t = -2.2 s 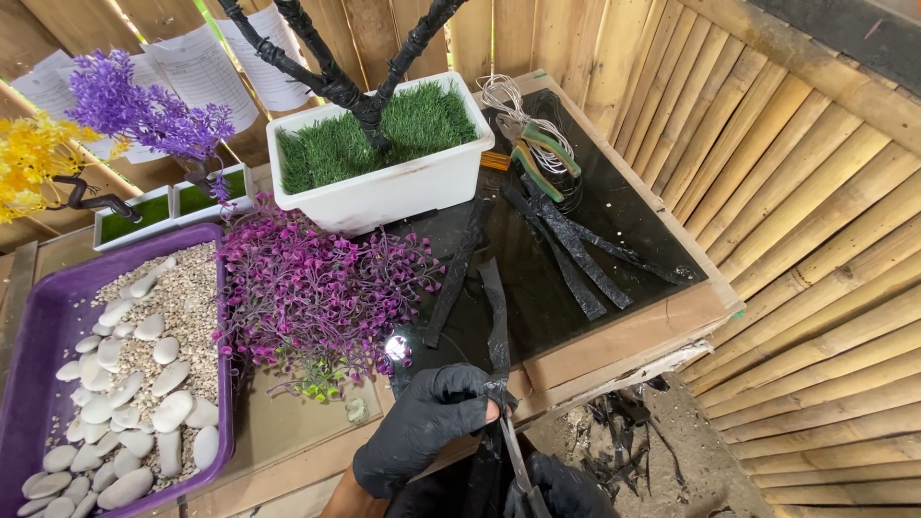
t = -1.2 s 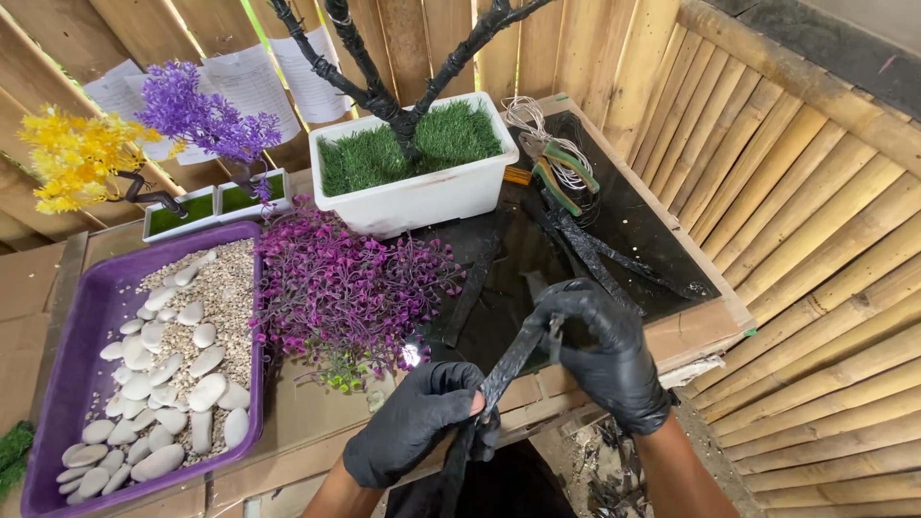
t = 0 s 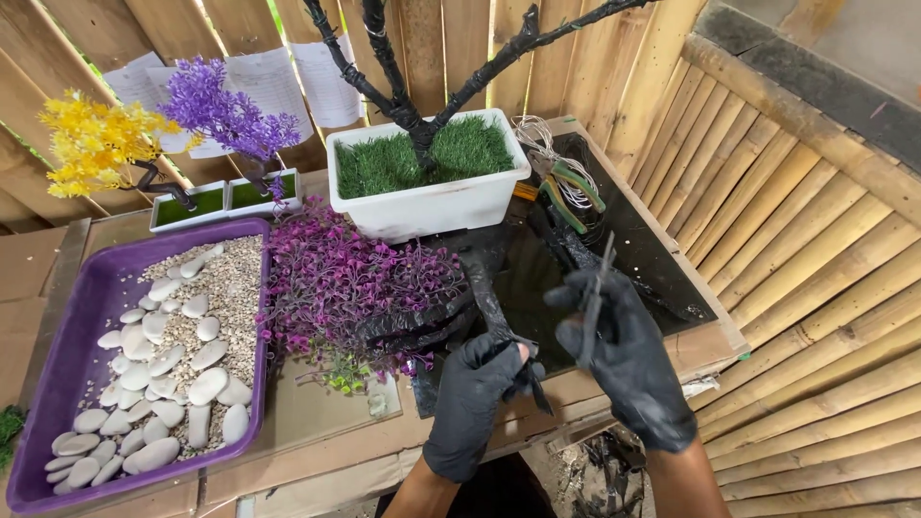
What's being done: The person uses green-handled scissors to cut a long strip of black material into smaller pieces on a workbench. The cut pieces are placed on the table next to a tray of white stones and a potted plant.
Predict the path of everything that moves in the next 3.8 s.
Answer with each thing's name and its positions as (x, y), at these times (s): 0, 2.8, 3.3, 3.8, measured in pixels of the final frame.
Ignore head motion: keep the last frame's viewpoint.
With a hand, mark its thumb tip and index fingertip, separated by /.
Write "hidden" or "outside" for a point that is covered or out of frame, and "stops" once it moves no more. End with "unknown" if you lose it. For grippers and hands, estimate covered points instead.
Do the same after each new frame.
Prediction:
green-handled scissors: (594, 305) hidden hidden (567, 466)
long black strip: (482, 299) (513, 296) (518, 297) (526, 299)
left hand: (525, 347)/(538, 347) (539, 401)/(528, 412) (535, 403)/(529, 416) (552, 429)/(538, 439)

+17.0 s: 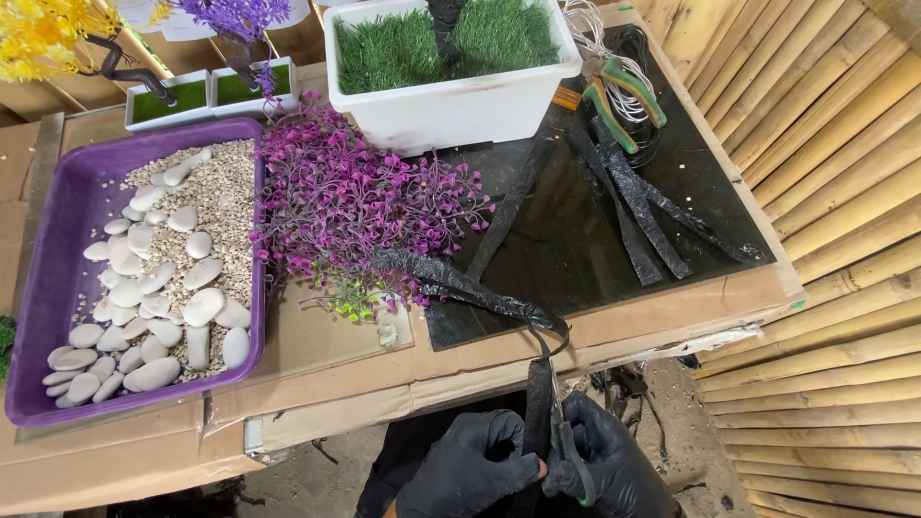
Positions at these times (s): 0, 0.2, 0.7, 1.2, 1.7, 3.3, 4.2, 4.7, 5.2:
green-handled scissors: (566, 443) (566, 449) (570, 448) (576, 449) (566, 441) hidden hidden (585, 447) (644, 412)
long black strip: (541, 322) (545, 325) (522, 341) (533, 343) (529, 351) (549, 348) (544, 353) (547, 350) (524, 331)
left hand: (540, 460)/(501, 462) (535, 467)/(514, 455) (545, 367)/(535, 330) (547, 372)/(540, 345) (543, 375)/(545, 347) (545, 385)/(539, 346) (543, 396)/(536, 360) (530, 387)/(532, 355) (514, 350)/(510, 315)
right hand: (546, 468)/(553, 428) (549, 465)/(566, 415) (548, 464)/(555, 417) (550, 479)/(554, 438) (544, 470)/(551, 445) unknown

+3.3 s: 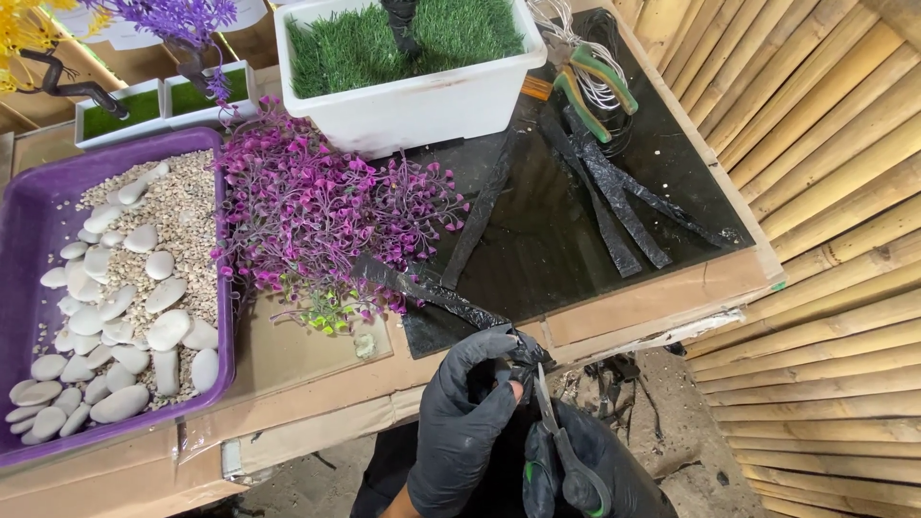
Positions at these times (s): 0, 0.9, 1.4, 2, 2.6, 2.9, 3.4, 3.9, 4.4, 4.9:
green-handled scissors: hidden hidden (562, 445) (608, 414) (523, 254) (481, 265) stops
long black strip: (521, 348) (516, 353) (518, 351) (493, 333) (462, 323) (459, 311) (437, 300) (452, 287) (453, 255) (457, 231)
left hand: (519, 386)/(511, 347) (517, 397)/(507, 361) (503, 390)/(502, 357) (483, 354)/(478, 318) (438, 322)/(429, 281) (444, 309)/(433, 265) (393, 290)/(374, 250) (452, 300)/(456, 285) (447, 258)/(457, 250) (448, 240)/(456, 241)

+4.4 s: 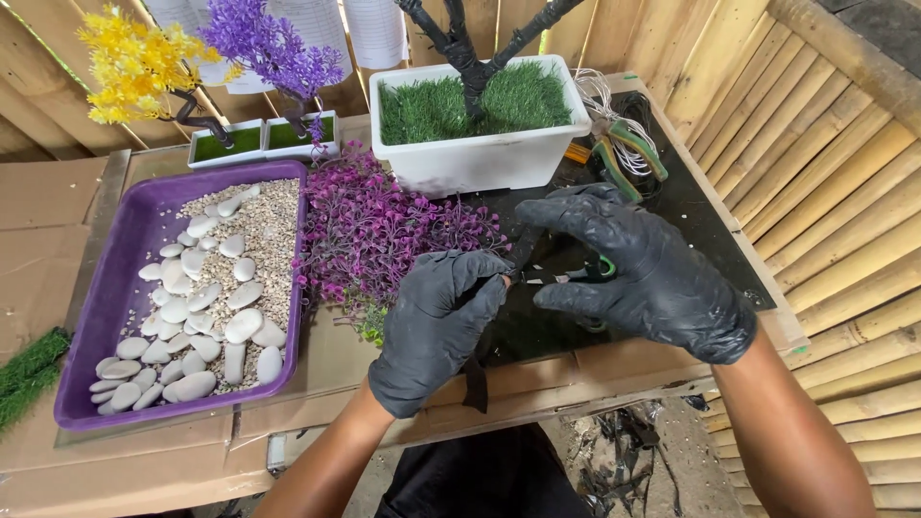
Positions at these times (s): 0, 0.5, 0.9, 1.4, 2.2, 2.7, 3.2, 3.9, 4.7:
green-handled scissors: (573, 275) (573, 275) (573, 275) (573, 275) (573, 275) (582, 287) (602, 282) (596, 271) (719, 303)
long black strip: (507, 281) (511, 261) (510, 265) (499, 276) (422, 252) (507, 204) (519, 199) (495, 196) (542, 221)
left hand: (502, 282)/(509, 277) (503, 268)/(509, 270) (501, 275)/(503, 258) (499, 273)/(502, 266) (444, 235)/(449, 235) (472, 158)/(470, 176) (495, 159)/(496, 168) (495, 139)/(497, 113) (506, 187)/(503, 190)
right hand: (539, 296)/(520, 212) (526, 262)/(519, 246) (527, 267)/(523, 257) (519, 294)/(513, 237) (600, 278)/(604, 255) (617, 295)/(570, 274) (605, 283)/(570, 273) (600, 286)/(590, 259) (668, 333)/(626, 328)

